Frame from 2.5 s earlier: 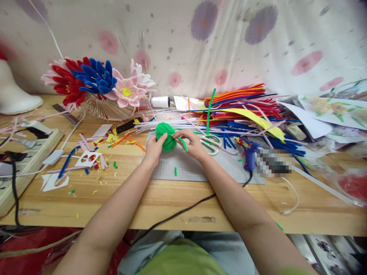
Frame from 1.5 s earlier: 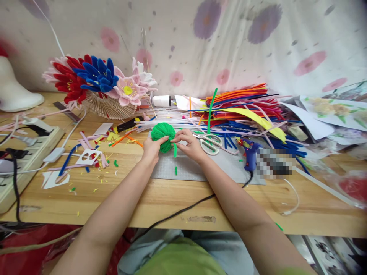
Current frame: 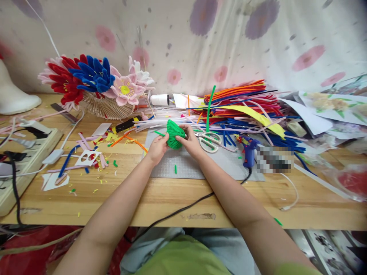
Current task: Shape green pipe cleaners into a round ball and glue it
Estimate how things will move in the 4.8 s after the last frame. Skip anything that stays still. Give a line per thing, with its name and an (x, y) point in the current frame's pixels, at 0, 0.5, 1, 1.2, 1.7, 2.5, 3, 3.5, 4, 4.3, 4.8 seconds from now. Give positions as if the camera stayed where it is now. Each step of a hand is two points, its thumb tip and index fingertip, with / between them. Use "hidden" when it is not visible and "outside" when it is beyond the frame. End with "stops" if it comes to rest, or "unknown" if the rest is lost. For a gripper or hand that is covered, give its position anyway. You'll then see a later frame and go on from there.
green pipe cleaner ball: (175, 134) (175, 134) (177, 133) (176, 132) (175, 133) (176, 133) (177, 134) (170, 139) stops
left hand: (172, 132)/(174, 134) (172, 133)/(176, 134) (172, 132)/(175, 134) (171, 133)/(170, 131) (168, 132)/(161, 133) (173, 136)/(170, 134) (176, 138)/(173, 136) (172, 139)/(169, 135) (170, 139)/(165, 131) stops
right hand: (175, 136)/(178, 127) (178, 132)/(179, 127) (174, 135)/(178, 125) (173, 135)/(178, 126) (174, 135)/(179, 126) (175, 135)/(180, 126) (179, 132)/(181, 128) (174, 138)/(174, 133) stops

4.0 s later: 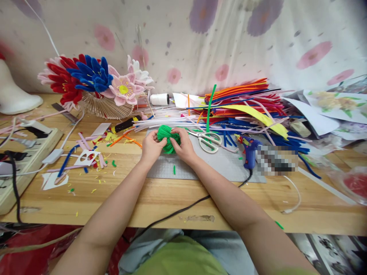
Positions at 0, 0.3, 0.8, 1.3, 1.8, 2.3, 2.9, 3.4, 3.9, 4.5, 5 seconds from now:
green pipe cleaner ball: (167, 139) (168, 139) (167, 140) (168, 140) (168, 141) (169, 141) (171, 133) (171, 133) (170, 134) (173, 130) (172, 136)
left hand: (169, 139)/(164, 132) (169, 139)/(165, 132) (169, 140)/(165, 133) (170, 140)/(167, 134) (169, 142)/(167, 135) (167, 139)/(165, 134) (173, 142)/(168, 126) (166, 141)/(163, 134) (162, 134)/(161, 134) (174, 127)/(163, 117) (174, 130)/(174, 120)
right hand: (172, 139)/(171, 134) (172, 139)/(171, 134) (171, 139)/(171, 134) (172, 139)/(171, 134) (172, 140)/(170, 134) (176, 134)/(175, 129) (175, 135)/(177, 130) (174, 135)/(180, 132) (170, 139)/(179, 130) (172, 134)/(178, 133) (172, 124)/(168, 119)

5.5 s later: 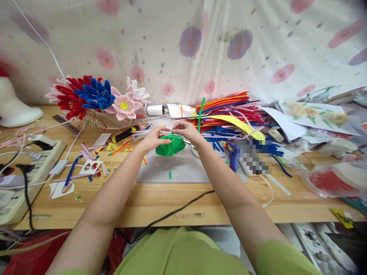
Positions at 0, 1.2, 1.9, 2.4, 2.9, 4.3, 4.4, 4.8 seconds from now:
left hand: (172, 141)/(171, 131) (172, 143)/(170, 135) (172, 140)/(173, 135) (173, 138)/(170, 137) (173, 135)/(169, 137) (170, 138)/(172, 131) (170, 137)/(173, 133) (168, 135)/(168, 133)
right hand: (172, 132)/(174, 130) (173, 136)/(170, 137) (172, 140)/(172, 136) (170, 143)/(168, 139) (170, 139)/(169, 137) (172, 132)/(174, 132) (172, 132)/(174, 133) (171, 131)/(171, 128)

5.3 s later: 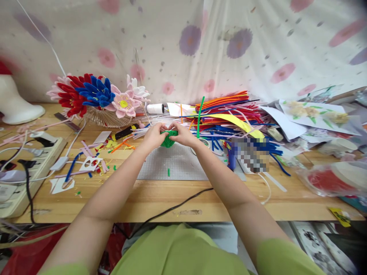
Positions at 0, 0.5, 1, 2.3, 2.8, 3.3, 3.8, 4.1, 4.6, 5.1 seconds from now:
green pipe cleaner ball: (169, 138) (167, 141) (168, 141) (156, 141) (163, 138) stops
blue hot glue gun: (232, 154) (232, 154) (232, 154) hidden (241, 147) (193, 131) (185, 130) (183, 131) stops
left hand: (167, 134)/(167, 130) (167, 134)/(165, 132) (172, 136)/(168, 132) (154, 143)/(150, 141) (157, 142)/(153, 139) (160, 139)/(154, 137) stops

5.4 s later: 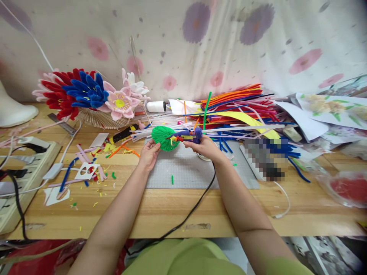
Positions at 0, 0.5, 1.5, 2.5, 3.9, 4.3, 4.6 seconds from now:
green pipe cleaner ball: (164, 138) (165, 139) (164, 138) (163, 139) (163, 145) stops
blue hot glue gun: (191, 136) (199, 137) (241, 151) (243, 156) stops
left hand: (161, 143)/(155, 141) (161, 143)/(156, 141) (160, 143)/(154, 141) (161, 146)/(156, 143) (164, 147)/(160, 142) (159, 141)/(160, 142) (167, 148)/(159, 142)
right hand: (184, 143)/(185, 144) (190, 138)/(190, 144) (235, 152)/(241, 154) (165, 145)/(173, 128) (172, 149)/(167, 137) stops

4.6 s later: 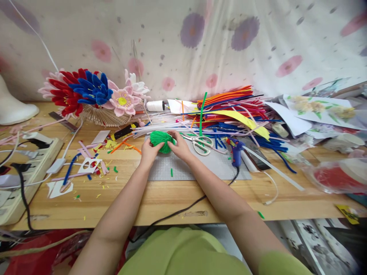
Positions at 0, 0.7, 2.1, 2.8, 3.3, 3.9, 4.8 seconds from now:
green pipe cleaner ball: (162, 141) (166, 134) (160, 134) (163, 127) (171, 126) (186, 135) (181, 136)
black smartphone: (258, 159) hidden hidden (261, 147) (267, 152) stops
left hand: (166, 142)/(159, 138) (168, 134)/(160, 126) (162, 131)/(155, 124) (166, 125)/(159, 117) (173, 126)/(168, 116) (186, 149)/(189, 147) (181, 138)/(175, 137)

